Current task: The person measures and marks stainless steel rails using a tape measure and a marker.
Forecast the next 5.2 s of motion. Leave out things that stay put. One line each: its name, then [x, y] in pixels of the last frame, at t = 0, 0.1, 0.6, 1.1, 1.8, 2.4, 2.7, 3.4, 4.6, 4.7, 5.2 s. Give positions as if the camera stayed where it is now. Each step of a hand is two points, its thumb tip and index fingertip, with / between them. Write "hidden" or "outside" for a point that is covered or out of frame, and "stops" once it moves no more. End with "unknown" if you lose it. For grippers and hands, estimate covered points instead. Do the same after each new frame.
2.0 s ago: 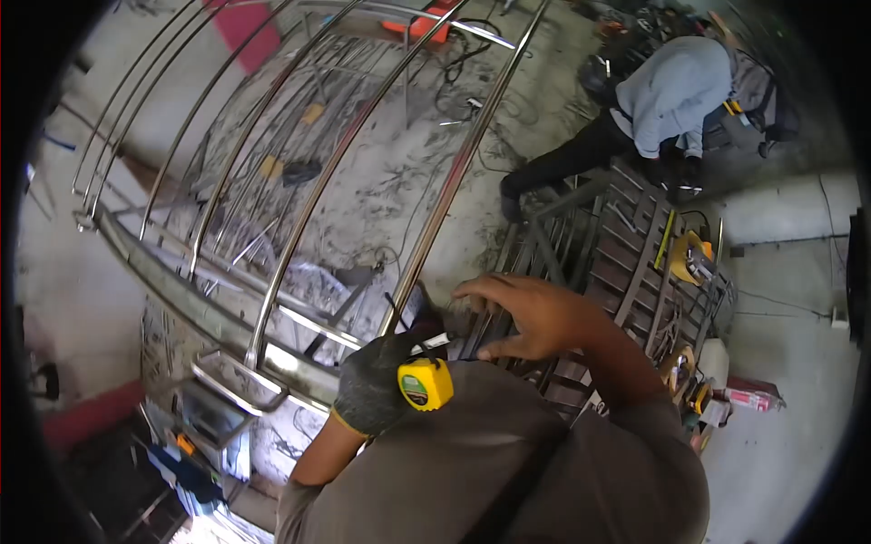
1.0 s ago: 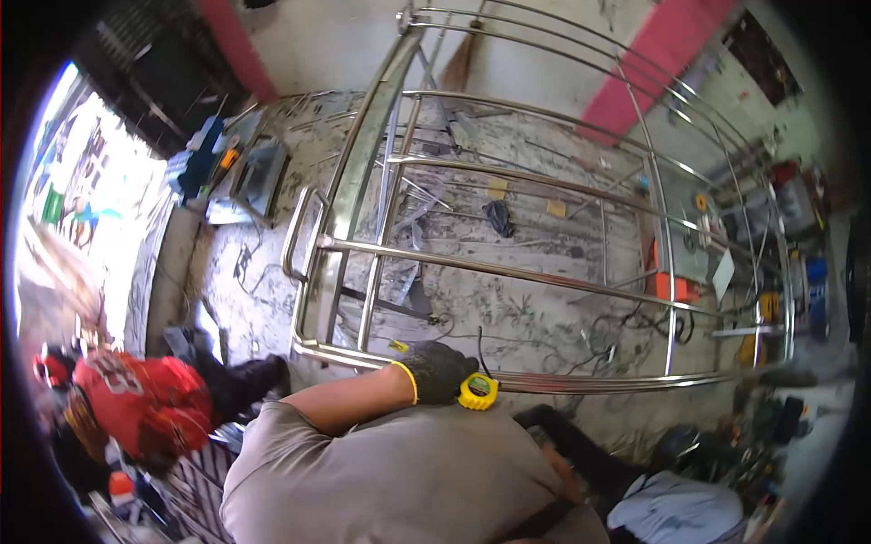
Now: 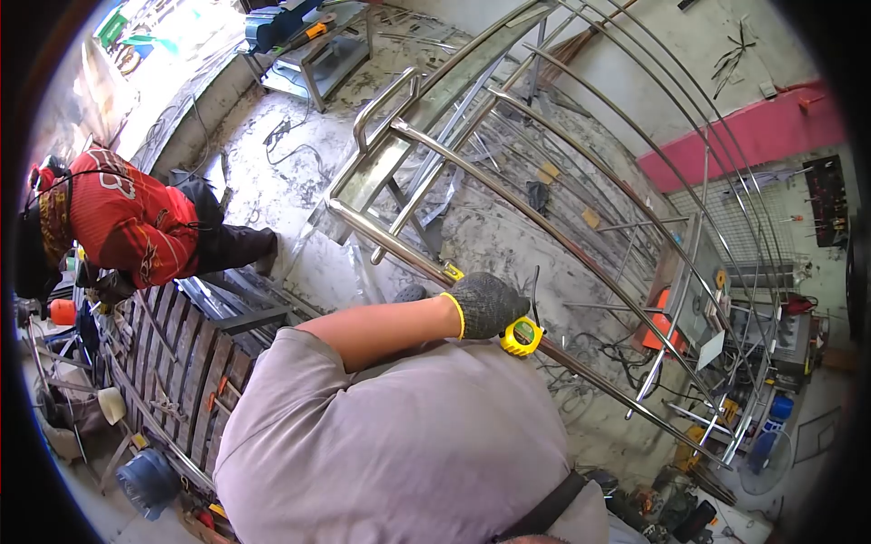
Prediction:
yellow tape measure: [521, 336] [521, 337] [520, 339] [517, 341] [328, 262] [235, 71] [287, 25] [348, 121] outside [361, 1] [403, 94]
white marker with black cap: hidden hidden hidden hidden hidden [244, 51] [300, 1] hidden outside outside outside
left hand: [501, 320]/[509, 311] [500, 320]/[509, 312] [502, 321]/[509, 313] [505, 323]/[511, 313] [322, 263]/[314, 235] [244, 74]/[245, 69] [294, 31]/[294, 15] [344, 121]/[366, 107] outside outside outside/[500, 8]
right hand: [528, 428]/[535, 426] [528, 428]/[535, 426] [525, 427]/[530, 426] [523, 416]/[528, 414] [490, 302]/[498, 292] [444, 219]/[459, 222] [449, 226]/[460, 230] [308, 113]/[361, 97] outside outside [410, 88]/[406, 102]

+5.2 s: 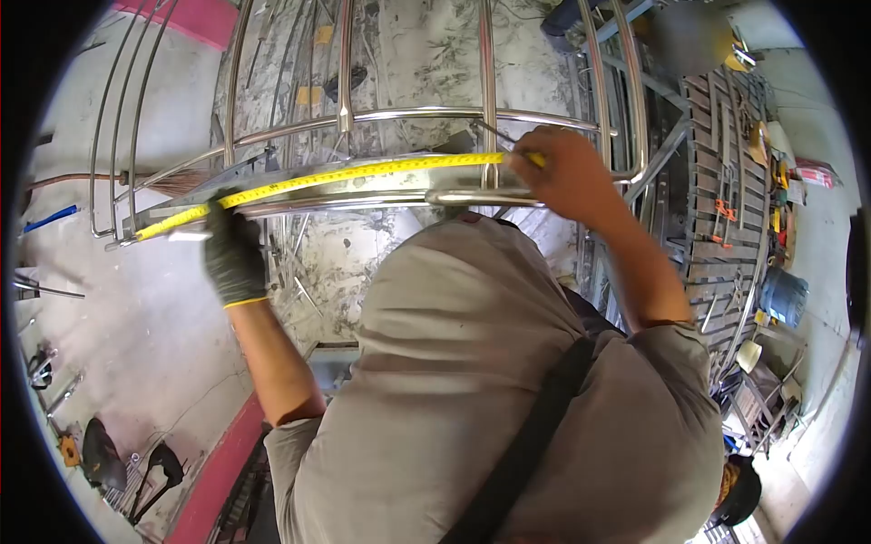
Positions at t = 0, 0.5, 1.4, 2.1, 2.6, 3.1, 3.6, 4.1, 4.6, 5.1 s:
yellow tape measure: [536, 160] [567, 164] [495, 179] [488, 188] [492, 185] [554, 169] [542, 187] [530, 193] [538, 153] [537, 161]
white marker with black cap: [188, 235] [177, 236] [168, 236] [174, 240] [174, 240] hidden hidden hidden [161, 241] [164, 204]
left hand: [210, 205]/[224, 197] [210, 215]/[207, 210] [177, 216]/[186, 223] [176, 218]/[191, 228] [178, 217]/[191, 221] [176, 219]/[187, 222] [171, 220]/[177, 229] [171, 220]/[176, 228] [176, 220]/[180, 230] [183, 225]/[180, 209]
right hand: [511, 163]/[521, 160] [559, 170]/[568, 171] [551, 156]/[557, 157] [535, 159]/[550, 158] [540, 162]/[549, 160] [530, 168]/[540, 167] [526, 183]/[534, 182] [526, 185]/[532, 181] [524, 156]/[534, 155] [507, 160]/[531, 160]

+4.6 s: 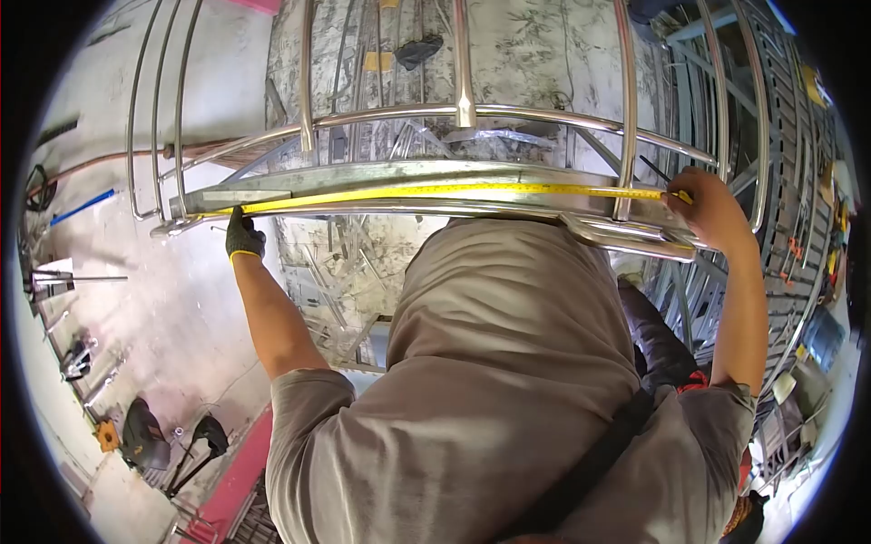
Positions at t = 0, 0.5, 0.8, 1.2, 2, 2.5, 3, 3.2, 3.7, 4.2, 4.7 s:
yellow tape measure: [682, 199] [664, 192] [659, 227] [663, 378] [657, 375] [609, 339] [472, 233] [383, 211] [405, 191] [486, 186] [508, 196]
white marker with black cap: [219, 228] [226, 199] [238, 157] [293, 43] [580, 350] [462, 357] [251, 251] [242, 196] [271, 182] [275, 177] [269, 180]
left hand: [236, 205]/[241, 215] [245, 210]/[240, 191] [209, 113]/[235, 101] [374, 52]/[397, 31] [610, 358]/[596, 353] [478, 361]/[479, 350] [265, 249]/[266, 239] [252, 207]/[258, 191] [273, 201]/[277, 195] [273, 197]/[272, 194] [274, 206]/[277, 197]
right hand: [670, 200]/[677, 199] [662, 209]/[677, 207] [673, 267]/[687, 264] [660, 389]/[663, 385] [644, 361]/[644, 359] [611, 319]/[609, 320] [462, 232]/[477, 232] [425, 204]/[442, 200] [408, 193]/[428, 188] [497, 184]/[513, 179] [501, 197]/[515, 193]

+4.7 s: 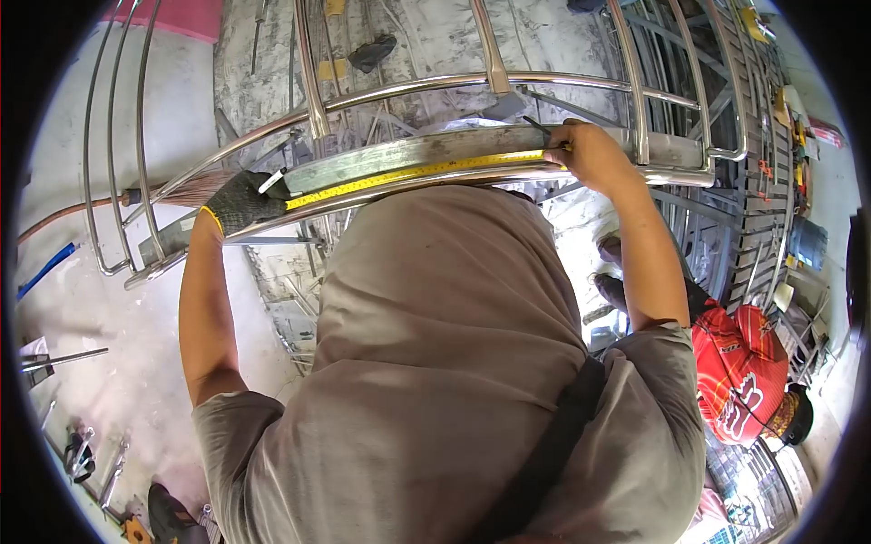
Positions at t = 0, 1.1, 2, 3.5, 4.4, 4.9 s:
yellow tape measure: [562, 151] [557, 149] [547, 154] [555, 156] [533, 234] [601, 326]
white marker with black cap: [272, 181] [273, 179] [273, 178] [270, 180] [375, 214] [534, 252]
left hand: [283, 210]/[283, 200] [280, 208]/[280, 200] [283, 205]/[283, 200] [281, 207]/[281, 198] [389, 219]/[393, 212] [547, 263]/[552, 256]
right hand: [548, 156]/[557, 151] [551, 159]/[559, 156] [548, 162]/[559, 157] [548, 160]/[557, 154] [531, 242]/[550, 208] [586, 331]/[584, 302]

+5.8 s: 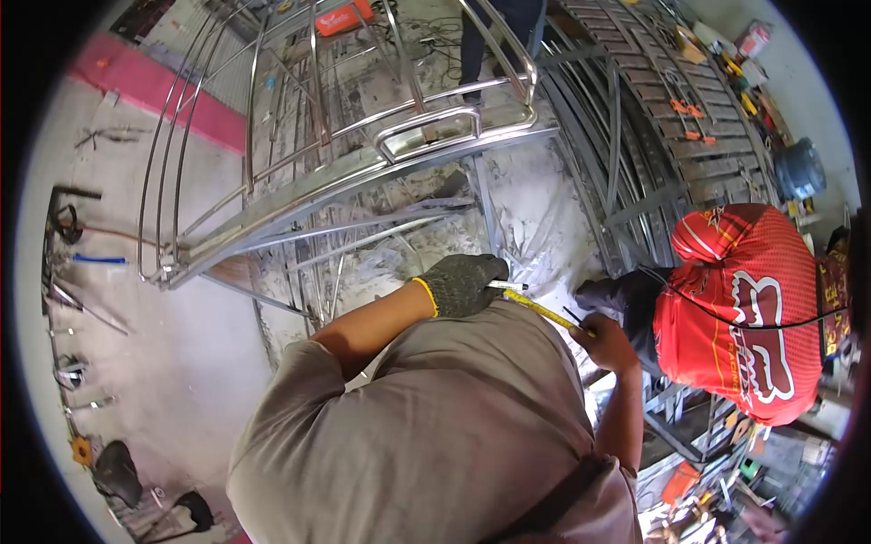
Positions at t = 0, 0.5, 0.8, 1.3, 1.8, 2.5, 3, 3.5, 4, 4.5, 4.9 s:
yellow tape measure: [585, 333] [512, 303] [470, 245] [285, 165] [322, 101] [396, 89] [437, 96] [483, 129] [479, 147] stops
white marker with black cap: [506, 284] [418, 290] [194, 278] [200, 249] [198, 246] [194, 253] hidden hidden hidden hidden hidden
left hand: [494, 292]/[499, 279] [411, 298]/[412, 285] [207, 279]/[210, 271] [204, 239]/[214, 239] [205, 235]/[212, 239] [205, 245]/[208, 251] [214, 274]/[216, 262] [204, 254]/[209, 257] stops
right hand: [570, 331]/[581, 332] [508, 298]/[516, 297] [507, 237]/[518, 237] [334, 165]/[342, 162] [433, 100]/[443, 101] [462, 111]/[469, 109] [460, 113]/[468, 109] [451, 117]/[463, 117] [448, 121]/[458, 123] stops

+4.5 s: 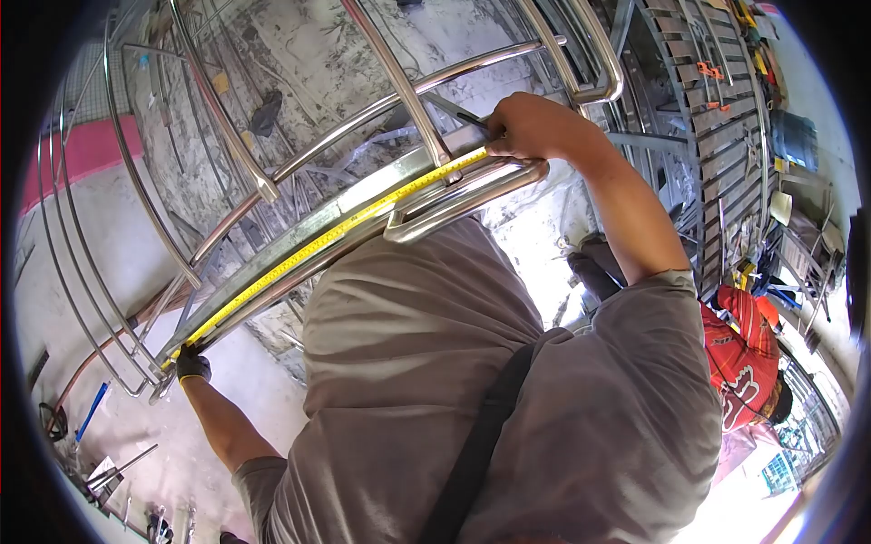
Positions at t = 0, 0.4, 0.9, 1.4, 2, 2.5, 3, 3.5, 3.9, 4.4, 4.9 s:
yellow tape measure: [498, 139] [499, 139] [499, 139] [499, 138] [500, 139] [499, 140] [500, 139] [501, 140] [510, 109] [493, 408] [609, 332]
white marker with black cap: hidden hidden hidden hidden hidden hidden hidden hidden [143, 346] [406, 408] [536, 305]
left hand: [181, 339]/[189, 338] [181, 339]/[188, 340] [181, 339]/[188, 340] [180, 339]/[188, 339] [180, 339]/[188, 340] [180, 339]/[188, 340] [182, 339]/[189, 340] [181, 341]/[187, 342] [149, 332]/[156, 329] [440, 409]/[456, 358] [576, 303]/[568, 275]
right hand: [496, 152]/[504, 149] [495, 149]/[503, 147] [494, 148]/[498, 144] [493, 148]/[499, 143] [495, 148]/[498, 142] [496, 149]/[500, 146] [496, 151]/[500, 149] [495, 152]/[501, 146] [478, 129]/[486, 90] [433, 449]/[530, 419] [604, 384]/[680, 324]

